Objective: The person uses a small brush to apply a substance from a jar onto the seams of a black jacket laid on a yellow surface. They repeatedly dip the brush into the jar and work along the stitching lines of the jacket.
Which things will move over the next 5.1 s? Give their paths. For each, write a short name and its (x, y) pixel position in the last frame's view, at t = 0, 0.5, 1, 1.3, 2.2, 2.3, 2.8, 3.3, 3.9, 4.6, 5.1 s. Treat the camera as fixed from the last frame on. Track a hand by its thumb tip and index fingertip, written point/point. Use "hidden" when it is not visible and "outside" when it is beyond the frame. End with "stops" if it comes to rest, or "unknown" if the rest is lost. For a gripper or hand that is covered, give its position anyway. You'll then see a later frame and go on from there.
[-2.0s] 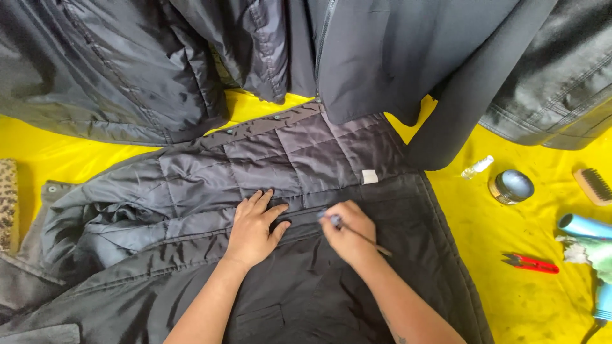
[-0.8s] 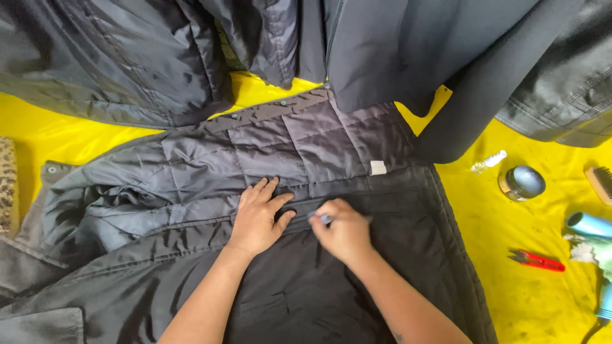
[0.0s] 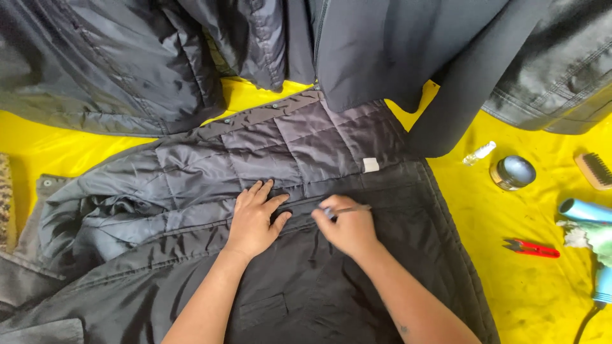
thin brown-handled brush with blue-gray tip: (345, 210) (353, 212) (360, 190) (335, 204) (340, 197) (340, 197) (343, 198) (347, 198) (348, 194) (364, 188) (361, 194)
left hand: (288, 213)/(287, 197) (289, 214)/(288, 198) (289, 214)/(287, 199) (309, 230)/(305, 211) stops
right hand: (315, 213)/(322, 209) (325, 209)/(331, 204) (332, 206)/(336, 204) (312, 214)/(316, 210) (322, 217)/(324, 215) (320, 210)/(321, 206) (324, 213)/(327, 214) (326, 217)/(330, 216) (328, 208)/(330, 206) (333, 196)/(334, 191) (335, 196)/(338, 191)

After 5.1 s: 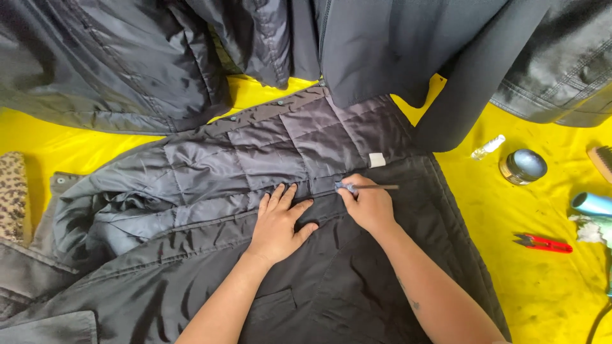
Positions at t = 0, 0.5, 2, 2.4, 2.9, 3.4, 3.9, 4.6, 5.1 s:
thin brown-handled brush with blue-gray tip: (367, 186) (366, 188) (376, 191) (396, 193) (406, 184) (409, 187) (395, 192) (399, 198) (391, 188)
right hand: (341, 189)/(344, 183) (346, 194)/(351, 189) (348, 204)/(354, 204) (351, 202)/(354, 200) (361, 197)/(363, 194) (364, 191)/(366, 187) (358, 182)/(361, 177) (354, 194)/(357, 189) (352, 183)/(358, 180)

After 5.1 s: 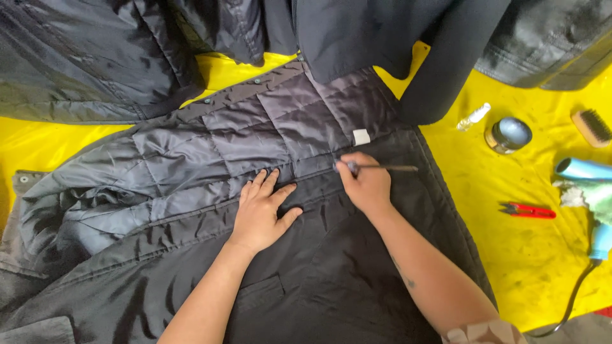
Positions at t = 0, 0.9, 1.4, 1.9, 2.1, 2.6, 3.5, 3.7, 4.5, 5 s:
thin brown-handled brush with blue-gray tip: (376, 167) (363, 160) (340, 158) (344, 179) (370, 187) (361, 188) (339, 170) (359, 181) (327, 185) (325, 183)
right hand: (336, 165)/(343, 161) (331, 161)/(334, 159) (322, 166)/(327, 163) (322, 173)/(323, 166) (318, 183)/(323, 177) (313, 189)/(318, 181) (308, 180)/(312, 174) (309, 194)/(313, 189) (309, 187)/(311, 185) (302, 188)/(308, 184)

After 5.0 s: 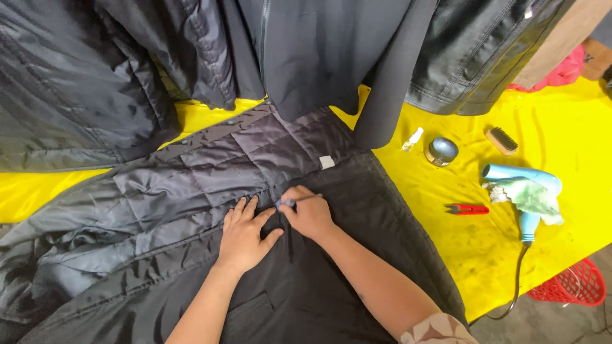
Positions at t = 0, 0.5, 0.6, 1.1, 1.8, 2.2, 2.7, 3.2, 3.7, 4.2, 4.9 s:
thin brown-handled brush with blue-gray tip: (299, 200) (304, 198) (305, 194) (312, 192) (323, 204) (326, 190) (330, 188) (331, 191) (333, 193) (331, 198) (335, 221)
left hand: (280, 233)/(273, 213) (282, 232)/(273, 212) (282, 231)/(273, 211) (281, 229)/(271, 208) (273, 233)/(268, 213) (293, 215)/(288, 194) (299, 215)/(293, 199) stops
right hand: (280, 207)/(285, 203) (278, 208)/(281, 203) (279, 203)/(281, 198) (280, 201)/(281, 198) (299, 206)/(301, 202) (304, 195)/(306, 192) (308, 191)/(311, 189) (313, 191)/(315, 190) (315, 191)/(317, 190) (318, 195)/(320, 193) (319, 210)/(320, 206)

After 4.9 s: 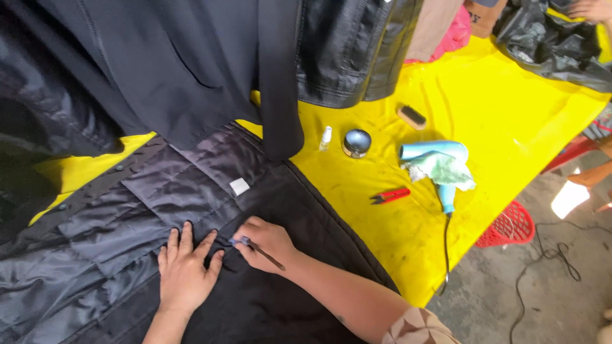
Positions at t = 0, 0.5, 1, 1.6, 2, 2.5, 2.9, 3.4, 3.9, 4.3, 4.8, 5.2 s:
thin brown-handled brush with blue-gray tip: (257, 250) (270, 220) (271, 210) (278, 216) (281, 204) (278, 216) (268, 217) (270, 205) (263, 201) (264, 208) (266, 209) (271, 216)
left hand: (222, 254)/(214, 233) (222, 253)/(215, 233) (222, 254)/(215, 234) (222, 256)/(216, 235) (222, 256)/(216, 235) (222, 256)/(216, 235) (223, 255)/(216, 234) (222, 255)/(215, 233) (245, 238)/(239, 216) (247, 237)/(241, 216) stops
right hand: (237, 244)/(237, 238) (237, 229)/(239, 227) (238, 223)/(239, 217) (245, 228)/(247, 223) (250, 213)/(251, 209) (253, 212)/(254, 210) (255, 215)/(253, 212) (259, 211)/(257, 209) (256, 213)/(264, 206) (250, 220)/(260, 216) (257, 216)/(267, 214) (256, 218)/(261, 214)

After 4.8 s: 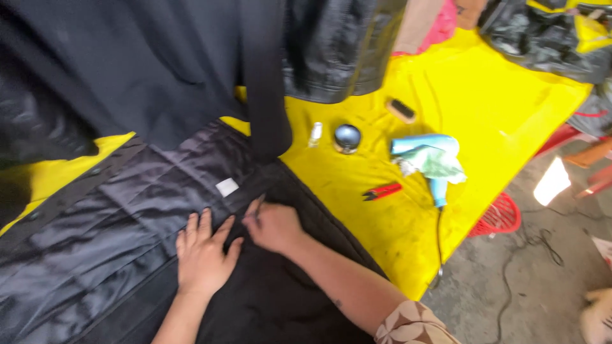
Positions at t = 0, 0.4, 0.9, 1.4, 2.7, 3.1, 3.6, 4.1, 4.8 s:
thin brown-handled brush with blue-gray tip: (256, 209) (262, 216) (270, 215) (262, 216) (239, 197) (254, 204) (249, 200) (253, 187) (244, 214)
left hand: (240, 241)/(232, 217) (241, 240)/(233, 219) (239, 242)/(232, 220) (239, 244)/(231, 224) (232, 242)/(224, 223) (232, 246)/(225, 223) stops
right hand: (247, 217)/(257, 214) (246, 219)/(251, 215) (241, 221)/(246, 218) (239, 218)/(243, 211) (227, 213)/(236, 210) (229, 225)/(234, 223) (228, 225)/(235, 223) (225, 222)/(229, 223) (234, 224)/(243, 225)

